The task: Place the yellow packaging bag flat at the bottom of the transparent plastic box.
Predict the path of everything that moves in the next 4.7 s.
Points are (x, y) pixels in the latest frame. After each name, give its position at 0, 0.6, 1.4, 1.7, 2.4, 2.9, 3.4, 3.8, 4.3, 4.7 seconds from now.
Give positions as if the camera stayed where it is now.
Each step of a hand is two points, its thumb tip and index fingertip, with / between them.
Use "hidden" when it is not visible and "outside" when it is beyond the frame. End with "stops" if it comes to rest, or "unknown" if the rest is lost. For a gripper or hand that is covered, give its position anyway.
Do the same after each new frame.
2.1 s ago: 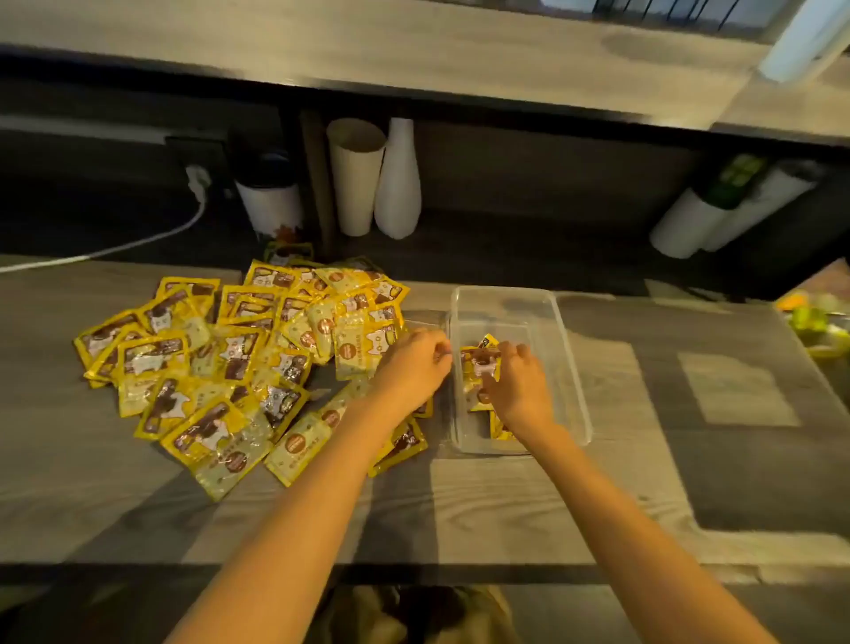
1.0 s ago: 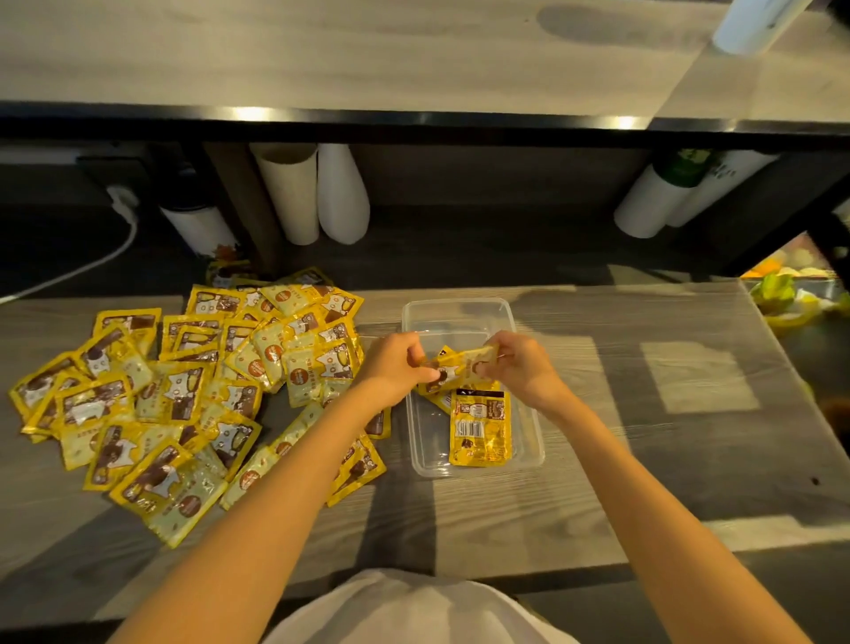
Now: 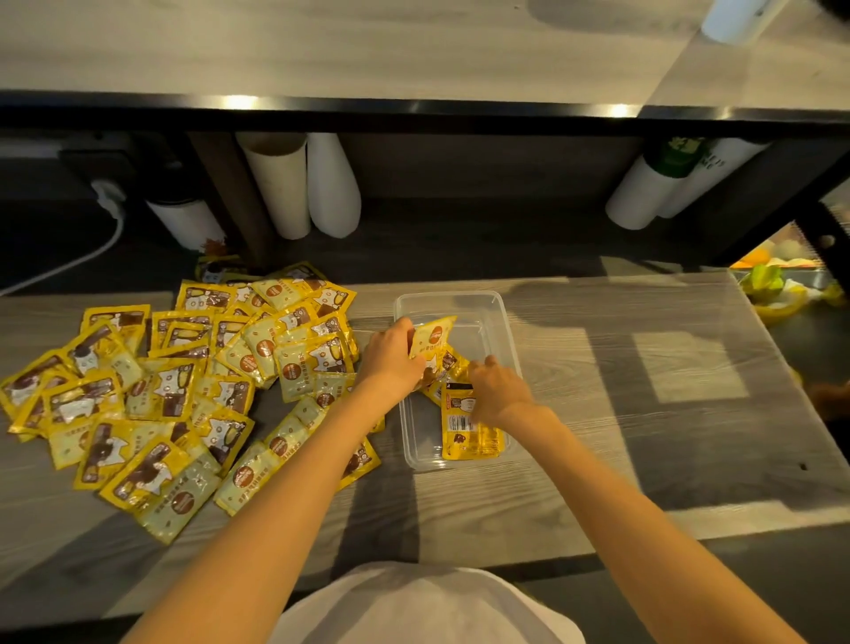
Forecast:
yellow cat-print packet: (429, 345) (429, 345) (441, 367) (452, 372) (452, 385) (456, 437) (461, 452) (456, 457) (444, 457) (444, 457)
yellow cat-print packet: (470, 422) (484, 380) (504, 350) (489, 339) (482, 366) (482, 403) (490, 426) (489, 450) (500, 451) (500, 451)
left hand: (418, 354)/(414, 339) (412, 355)/(416, 328) (446, 355)/(441, 357) (454, 363)/(453, 363) (449, 378)/(453, 376) (433, 416)/(451, 420) (443, 439)/(453, 444) (435, 449)/(451, 443) (430, 376)/(432, 372) (427, 369)/(435, 346)
right hand: (478, 405)/(476, 376) (493, 377)/(483, 338) (527, 338)/(524, 325) (512, 334)/(522, 327) (491, 342)/(486, 345) (507, 392)/(494, 391) (515, 417)/(502, 418) (515, 441)/(501, 456) (492, 373)/(475, 364) (490, 381)/(472, 370)

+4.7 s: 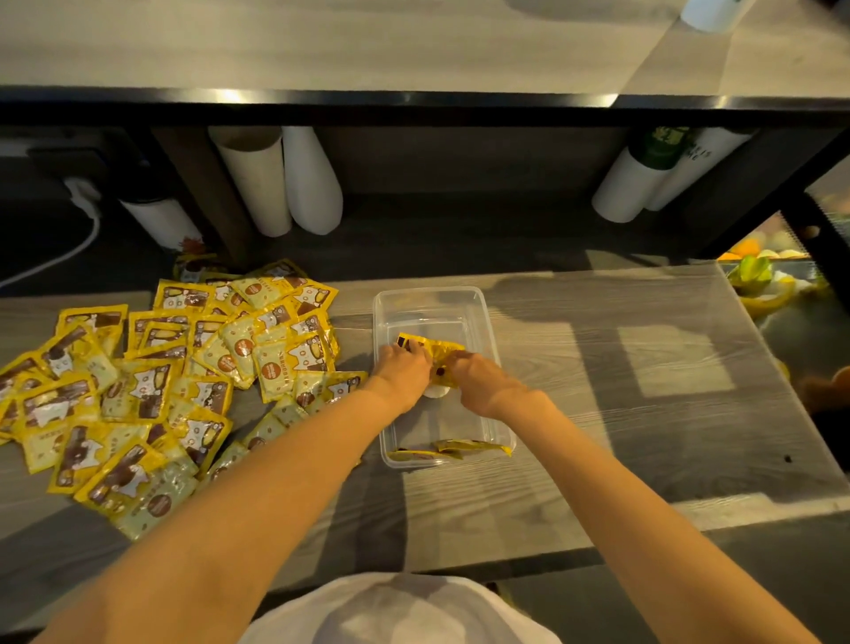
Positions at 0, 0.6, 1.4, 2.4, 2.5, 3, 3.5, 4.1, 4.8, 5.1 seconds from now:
yellow cat-print packet: (433, 357) (431, 369) (434, 420) (435, 455) (435, 457) (433, 452) (430, 448) (430, 448) hidden hidden
yellow cat-print packet: (228, 462) (228, 462) (228, 462) (228, 462) (228, 462) (233, 458) (238, 454) (359, 360) (427, 428) (435, 432)
yellow cat-print packet: hidden hidden (305, 406) (305, 406) (305, 406) (305, 406) (296, 426) (390, 358) (465, 421) (462, 427)
left hand: (408, 366)/(417, 343) (416, 352)/(412, 342) (414, 401)/(415, 405) (411, 427)/(407, 448) (408, 421)/(412, 446) (251, 435)/(248, 410) (244, 478)/(235, 434) (360, 357)/(352, 357) (426, 403)/(437, 403) (436, 415)/(427, 432)
right hand: (471, 378)/(454, 366) (454, 385)/(444, 381) (450, 404)/(440, 395) (445, 432)/(444, 450) (445, 427)/(468, 459) (330, 399)/(320, 377) (299, 456)/(291, 421) (389, 368)/(395, 352) (495, 418)/(483, 417) (475, 407)/(475, 424)

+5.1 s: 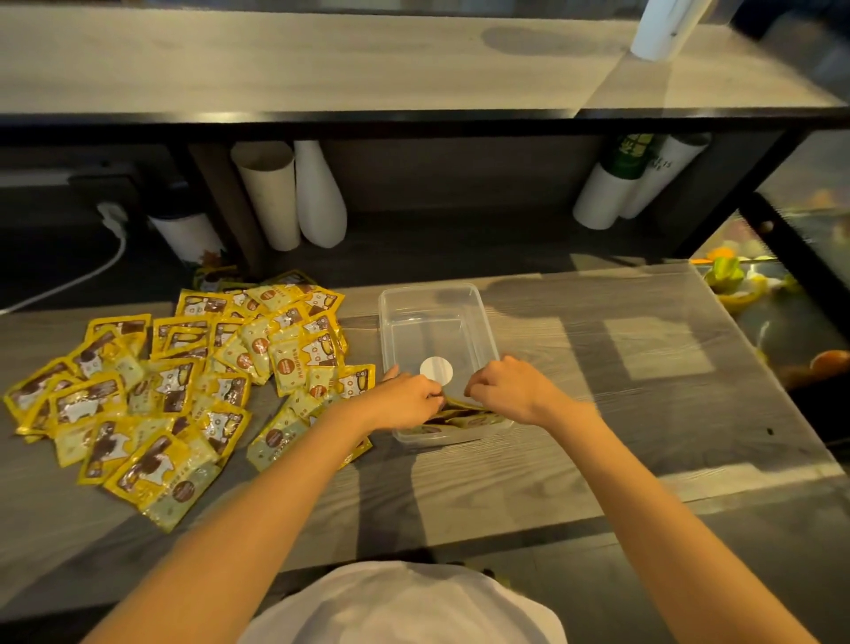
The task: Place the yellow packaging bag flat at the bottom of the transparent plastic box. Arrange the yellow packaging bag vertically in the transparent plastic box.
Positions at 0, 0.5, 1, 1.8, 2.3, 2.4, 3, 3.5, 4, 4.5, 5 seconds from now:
yellow cat-print packet: (278, 441) (278, 441) (278, 441) (278, 441) (226, 447) (223, 429) (372, 355) (421, 431) (428, 474) (432, 462) (435, 473)
yellow cat-print packet: (316, 393) (316, 393) (316, 393) (316, 393) (303, 393) (303, 373) (452, 328) (461, 370) (464, 386) stops
left hand: (441, 393)/(433, 411) (453, 437)/(430, 444) (425, 445)/(423, 443) (274, 463)/(248, 411) (244, 427)/(232, 419) (238, 406)/(214, 378) (379, 309)/(385, 302) (425, 397)/(423, 399) (431, 419)/(408, 443) (424, 411)/(430, 423) (420, 415)/(415, 441)
right hand: (476, 384)/(476, 403) (471, 413)/(461, 430) (466, 409)/(440, 411) (318, 417)/(300, 383) (300, 403)/(300, 384) (294, 385)/(303, 366) (452, 309)/(451, 310) (468, 368)/(466, 372) (476, 404)/(459, 397) (484, 411)/(459, 416) (467, 416)/(451, 411)

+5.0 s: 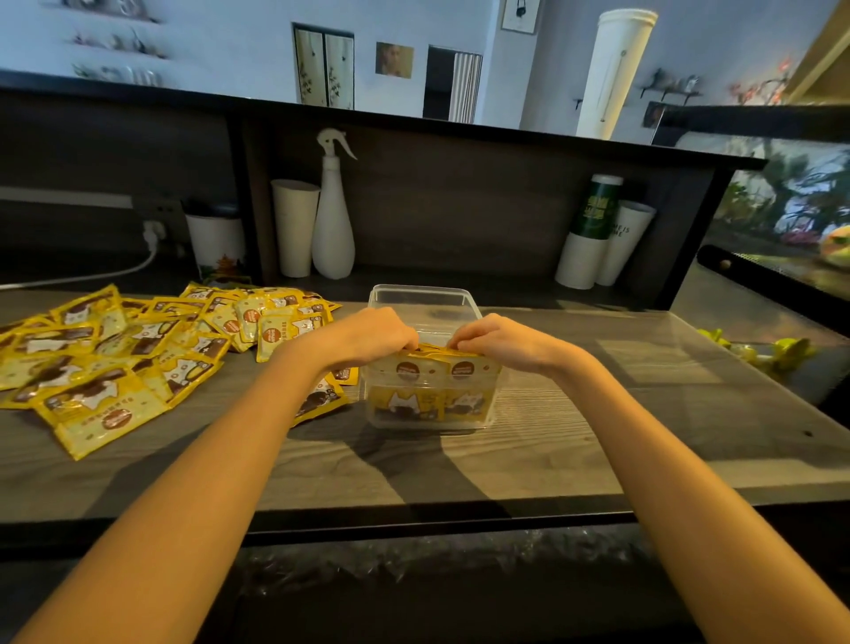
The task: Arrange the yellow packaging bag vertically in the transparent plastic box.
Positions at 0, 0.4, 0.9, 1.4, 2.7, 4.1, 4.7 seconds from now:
yellow cat-print packet: (101, 409) (101, 409) (101, 409) (101, 409) (195, 416) (393, 261) (423, 315)
yellow cat-print packet: (320, 397) (320, 397) (320, 397) (320, 397) (281, 369) (459, 276) (472, 307)
left hand: (406, 342)/(399, 361) (420, 342)/(401, 356) (410, 321)/(418, 338) (217, 316)/(229, 325) (178, 378)/(156, 387) (380, 256)/(379, 239) (399, 303)/(406, 296)
right hand: (457, 344)/(440, 354) (457, 335)/(445, 349) (454, 329)/(447, 344) (272, 313)/(270, 299) (286, 362)/(291, 323) (466, 247)/(471, 240) (478, 288)/(471, 280)

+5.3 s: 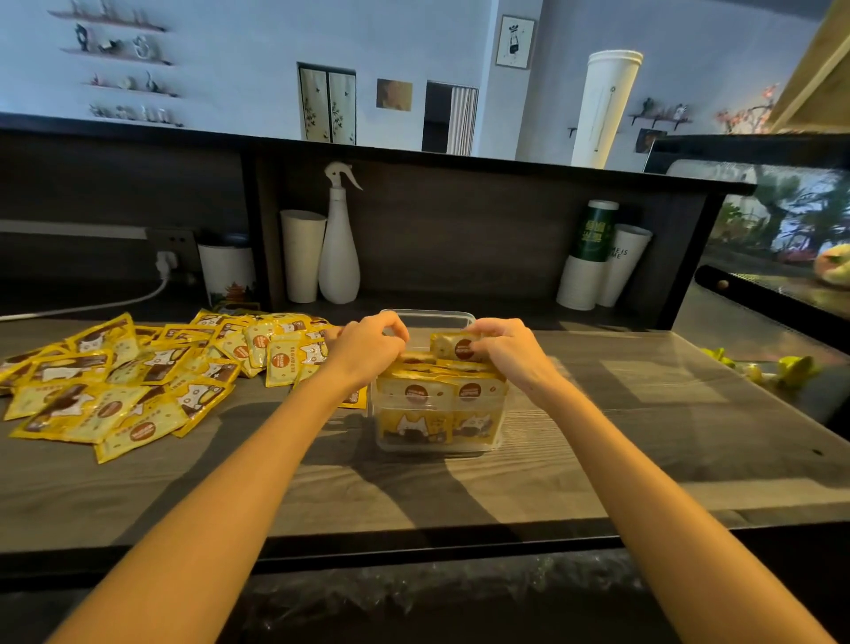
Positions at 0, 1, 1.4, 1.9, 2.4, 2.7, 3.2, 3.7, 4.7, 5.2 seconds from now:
yellow cat-print packet: (162, 417) (162, 417) (162, 417) (162, 417) (190, 432) (193, 442) (179, 435) (186, 458) (191, 415) (206, 392)
yellow cat-print packet: (353, 398) (353, 398) (353, 398) (353, 398) (277, 412) (288, 410) (277, 404) (304, 425) (299, 399) (289, 383)
left hand: (396, 338)/(409, 340) (422, 340)/(407, 379) (366, 310)/(370, 330) (195, 413)/(182, 398) (189, 418)/(200, 407) (229, 426)/(191, 386) (187, 384)/(173, 402) (226, 448)/(238, 405) (212, 371)/(205, 353) (220, 344)/(229, 345)
right hand: (469, 339)/(452, 338) (466, 347)/(468, 382) (435, 303)/(429, 286) (268, 404)/(283, 378) (298, 402)/(289, 399) (279, 423)/(318, 388) (258, 422)/(271, 384) (254, 431)/(303, 388) (305, 390)/(316, 348) (296, 346)/(293, 370)

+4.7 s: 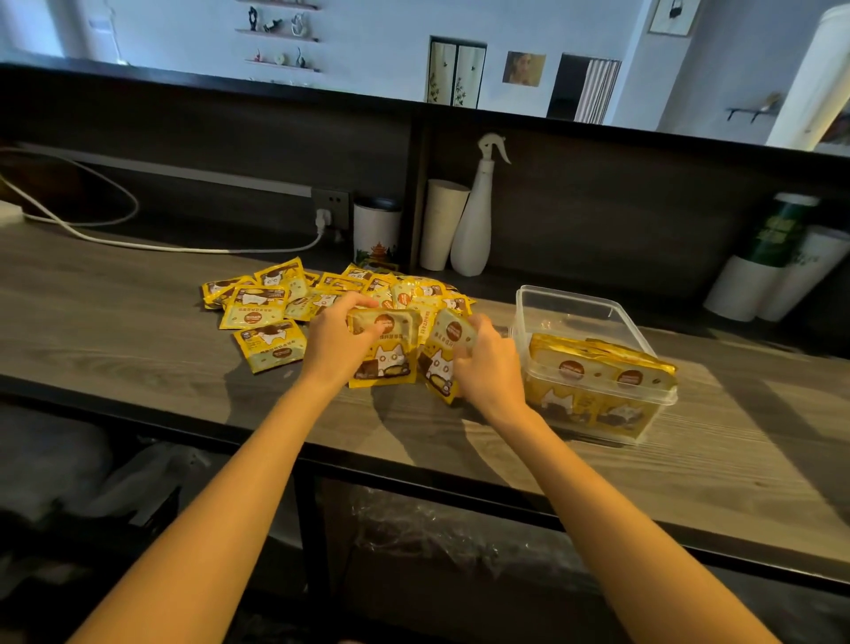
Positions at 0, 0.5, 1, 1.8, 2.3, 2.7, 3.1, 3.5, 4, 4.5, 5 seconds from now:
yellow cat-print packet: (384, 347) (401, 329) (509, 242) (591, 325) (595, 334) (593, 337) (595, 335) (599, 334) stops
yellow cat-print packet: (446, 355) (444, 338) (548, 255) (613, 331) (605, 340) (609, 337) (606, 342) (608, 342) (607, 341) (616, 347) (616, 348)
left hand: (384, 315)/(378, 299) (396, 292)/(398, 294) (476, 210)/(484, 216) (565, 316)/(575, 319) (570, 324)/(578, 329) (572, 322)/(565, 341) (580, 309)/(560, 342) (573, 308)/(557, 338) (573, 309)/(558, 342) (600, 333)/(597, 330) (591, 335)/(597, 337)
right hand: (456, 347)/(467, 310) (456, 304)/(449, 326) (584, 233)/(564, 248) (648, 314)/(629, 328) (634, 335)/(616, 349) (630, 332)/(617, 338) (619, 330)/(603, 347) (598, 333)/(601, 356) (611, 332)/(594, 352) (609, 334)/(597, 356) (611, 327)/(617, 361)

